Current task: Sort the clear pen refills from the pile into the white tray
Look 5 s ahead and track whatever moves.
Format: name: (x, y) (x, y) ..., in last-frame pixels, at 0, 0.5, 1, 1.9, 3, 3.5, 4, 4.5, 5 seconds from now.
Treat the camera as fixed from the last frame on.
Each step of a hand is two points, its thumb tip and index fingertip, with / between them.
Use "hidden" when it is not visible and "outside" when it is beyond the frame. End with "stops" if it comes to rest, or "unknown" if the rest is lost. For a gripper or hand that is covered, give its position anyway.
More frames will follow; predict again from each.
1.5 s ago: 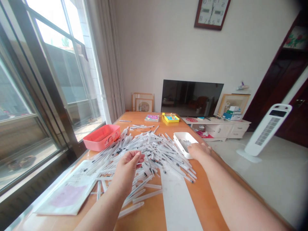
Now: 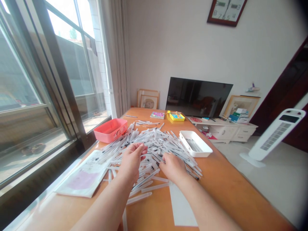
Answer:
clear pen barrel: hidden (157, 161) (163, 160) (154, 153) (161, 158) (159, 152) (154, 146) stops
black ink pen refill: hidden hidden (170, 157) (183, 147) (177, 149) hidden hidden hidden hidden
left hand: (147, 143)/(144, 146) (161, 153)/(158, 155) (165, 159)/(162, 153) (158, 152)/(159, 152) (164, 160)/(166, 163) (162, 155)/(163, 157) (156, 150)/(157, 153) stops
right hand: (164, 162)/(164, 162) (172, 159)/(173, 160) (170, 159)/(170, 157) (194, 138)/(190, 137) (185, 141)/(186, 134) (179, 146)/(176, 143) (165, 163)/(163, 163) (168, 163)/(167, 164) (163, 168)/(161, 168)

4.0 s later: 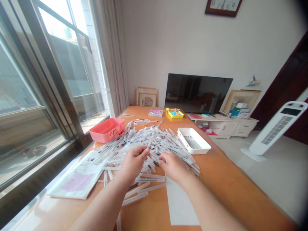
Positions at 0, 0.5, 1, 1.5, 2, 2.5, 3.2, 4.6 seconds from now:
clear pen barrel: (149, 145) (149, 145) (149, 145) (153, 152) (157, 155) (158, 154) (158, 155) (159, 158)
left hand: (151, 149)/(153, 152) (151, 149)/(152, 153) (152, 149)/(153, 153) (157, 153)/(159, 154) (161, 157)/(162, 160) (161, 158)/(161, 162) (160, 158)/(161, 162) (160, 161)/(161, 165)
right hand: (162, 161)/(160, 162) (165, 162)/(163, 162) (159, 167)/(158, 167) (166, 150)/(166, 152) (170, 144)/(167, 144) (169, 145)/(166, 146) (167, 147)/(167, 151) (167, 146)/(171, 156)

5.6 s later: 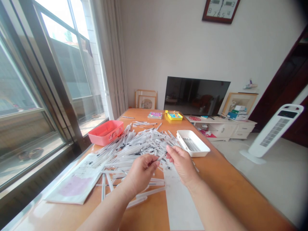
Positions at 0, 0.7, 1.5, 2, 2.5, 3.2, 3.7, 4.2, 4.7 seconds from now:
clear pen barrel: (159, 159) (158, 159) (159, 164) (160, 161) (158, 161) (132, 191) stops
thin pen refill: hidden hidden hidden hidden hidden hidden (159, 166) (152, 160) (151, 158)
left hand: (160, 162)/(160, 167) (160, 162)/(160, 168) (162, 164)/(160, 172) (162, 162)/(160, 170) (163, 163)/(159, 171) (144, 147)/(143, 153) (143, 146)/(141, 153) (141, 146)/(139, 152) (145, 148)/(143, 154)
right hand: (168, 147)/(167, 155) (167, 149)/(165, 154) (168, 147)/(170, 156) (169, 146)/(172, 156) (167, 147)/(169, 157) (164, 168)/(164, 169) (167, 168)/(167, 169) (158, 164)/(158, 166) (156, 162)/(157, 163)

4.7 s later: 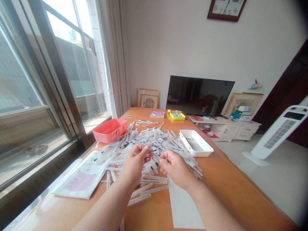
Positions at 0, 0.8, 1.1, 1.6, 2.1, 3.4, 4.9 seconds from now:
thin pen refill: (155, 156) (157, 157) (157, 157) (156, 155) (159, 157) (196, 145) hidden
left hand: (150, 146)/(147, 152) (152, 147)/(149, 150) (152, 147)/(150, 151) (152, 146)/(147, 152) (153, 147)/(151, 150) (141, 143)/(139, 144) (136, 148)/(138, 144)
right hand: (160, 160)/(160, 162) (163, 159)/(162, 163) (163, 159)/(162, 163) (161, 158)/(158, 161) (163, 160)/(163, 163) (201, 145)/(200, 147) (165, 155)/(162, 153)

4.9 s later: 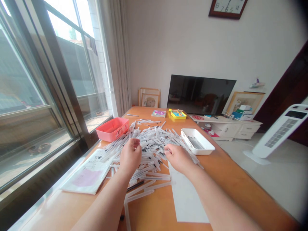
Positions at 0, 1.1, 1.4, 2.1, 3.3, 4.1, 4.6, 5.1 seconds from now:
clear pen barrel: (139, 145) (156, 147) (163, 154) (166, 157) (154, 149) (153, 149) (156, 150) (165, 157)
black ink pen refill: (166, 150) (183, 145) (186, 145) (179, 150) hidden hidden hidden hidden
left hand: (139, 146)/(141, 142) (157, 149)/(159, 147) (165, 155)/(167, 153) (169, 159)/(169, 159) (157, 149)/(157, 149) (157, 149)/(157, 149) (159, 151)/(159, 150) (167, 159)/(168, 157)
right hand: (167, 152)/(164, 151) (197, 141)/(193, 138) (200, 140)/(197, 136) (194, 141)/(191, 138) (178, 158)/(172, 156) (174, 160)/(174, 163) (175, 158)/(173, 157) (179, 152)/(175, 150)

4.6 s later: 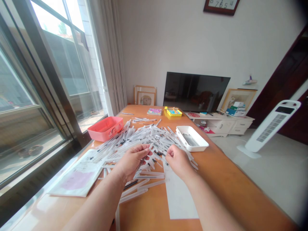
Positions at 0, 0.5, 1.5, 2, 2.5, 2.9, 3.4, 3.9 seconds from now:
clear pen barrel: (149, 149) (158, 156) (159, 157) (159, 157) (150, 150) stops
left hand: (151, 150)/(152, 149) (159, 157)/(161, 156) (160, 158)/(162, 157) (160, 158)/(162, 159) (152, 151)/(153, 152) stops
right hand: (168, 156)/(167, 155) (171, 150)/(168, 149) (169, 150)/(166, 149) (169, 151)/(165, 149) (175, 151)/(174, 149) (169, 155)/(166, 154) (164, 156)/(165, 157) (165, 155)/(165, 157)

